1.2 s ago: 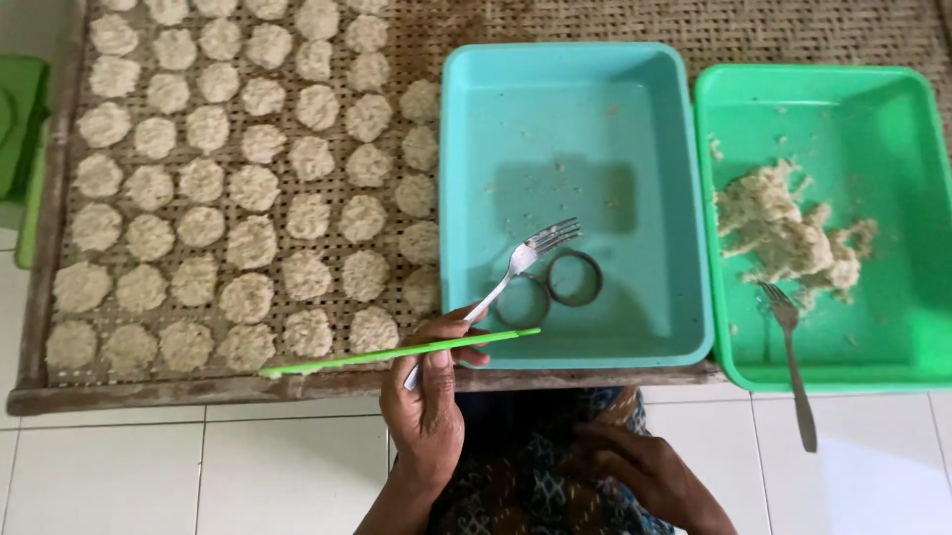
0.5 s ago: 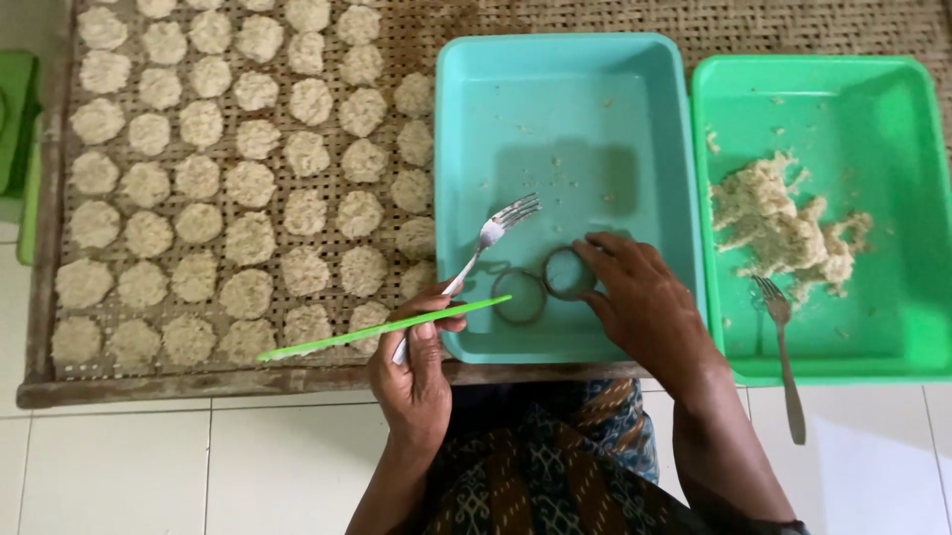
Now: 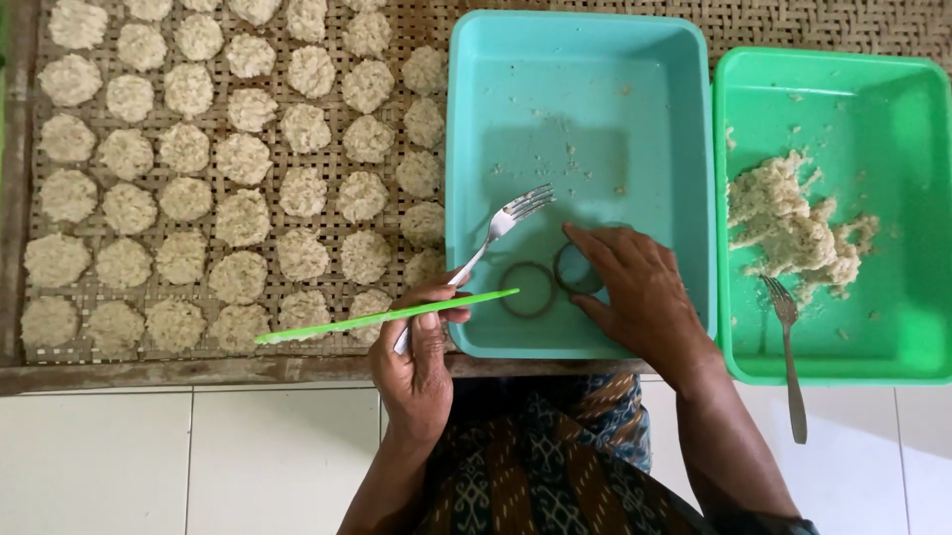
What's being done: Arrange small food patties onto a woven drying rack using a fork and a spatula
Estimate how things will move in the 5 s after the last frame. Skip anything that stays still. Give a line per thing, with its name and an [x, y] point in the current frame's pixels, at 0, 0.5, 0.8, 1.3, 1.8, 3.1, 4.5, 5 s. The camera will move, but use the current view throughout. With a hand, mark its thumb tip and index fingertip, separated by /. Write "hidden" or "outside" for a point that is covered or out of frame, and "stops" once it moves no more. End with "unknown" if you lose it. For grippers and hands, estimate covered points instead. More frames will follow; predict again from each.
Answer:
green plastic spatula: [387, 317] [386, 322] [393, 323] [369, 332] [313, 344] [464, 303] [434, 322] [463, 324]
shiny silver fork: [476, 259] [475, 264] [484, 267] [465, 264] [417, 262] [563, 268] [536, 273] [562, 279]
dull metal fork: [788, 354] [788, 354] [788, 354] [788, 354] [788, 354] [788, 354] [788, 354] [797, 373]
dark ring mold: [580, 267] [622, 267] [633, 290] [636, 294] stops
brownish ring mold: [527, 290] [527, 290] [527, 290] [527, 290] [577, 246] [595, 298] stops
left hand: [436, 312]/[452, 295] [425, 316]/[455, 299] [441, 317]/[461, 301] [420, 323]/[435, 302] [372, 329]/[386, 304] [510, 311]/[527, 297] [486, 322]/[504, 308] [510, 324]/[528, 311]
right hand: [581, 301]/[572, 225] [658, 290]/[643, 288] [672, 311]/[651, 304] [559, 278]/[549, 255] [598, 211]/[592, 212] [805, 376]/[826, 339] [818, 378]/[843, 339] [801, 427]/[835, 375]

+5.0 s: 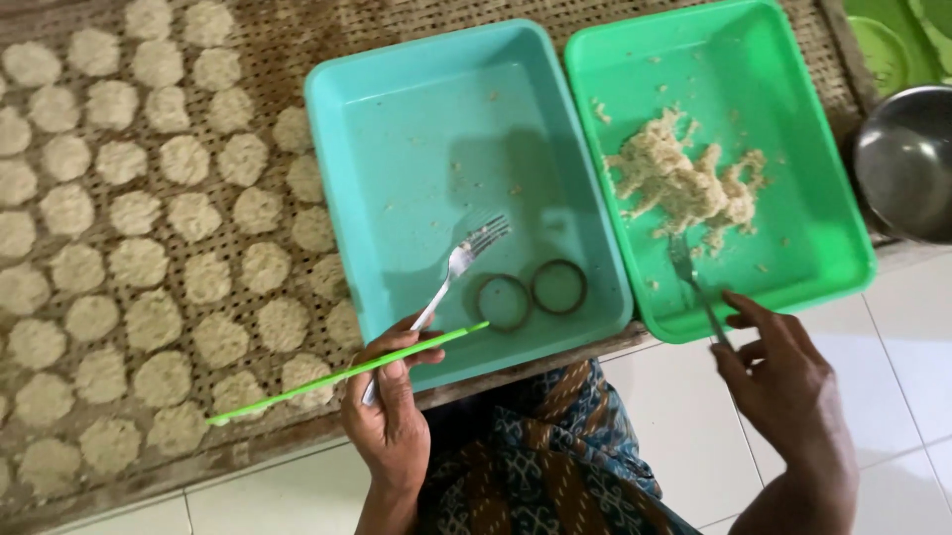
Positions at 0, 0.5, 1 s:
green plastic spatula: [350, 373] [387, 339] [441, 284]
shiny silver fork: [439, 296] [461, 295] [460, 235]
dull metal fork: [705, 305] [453, 243] [390, 247]
left hand: [399, 356]/[416, 337] [432, 341]/[444, 322] [426, 340]/[431, 304]
right hand: [722, 354]/[734, 297] [537, 307]/[528, 310] [435, 360]/[449, 329]

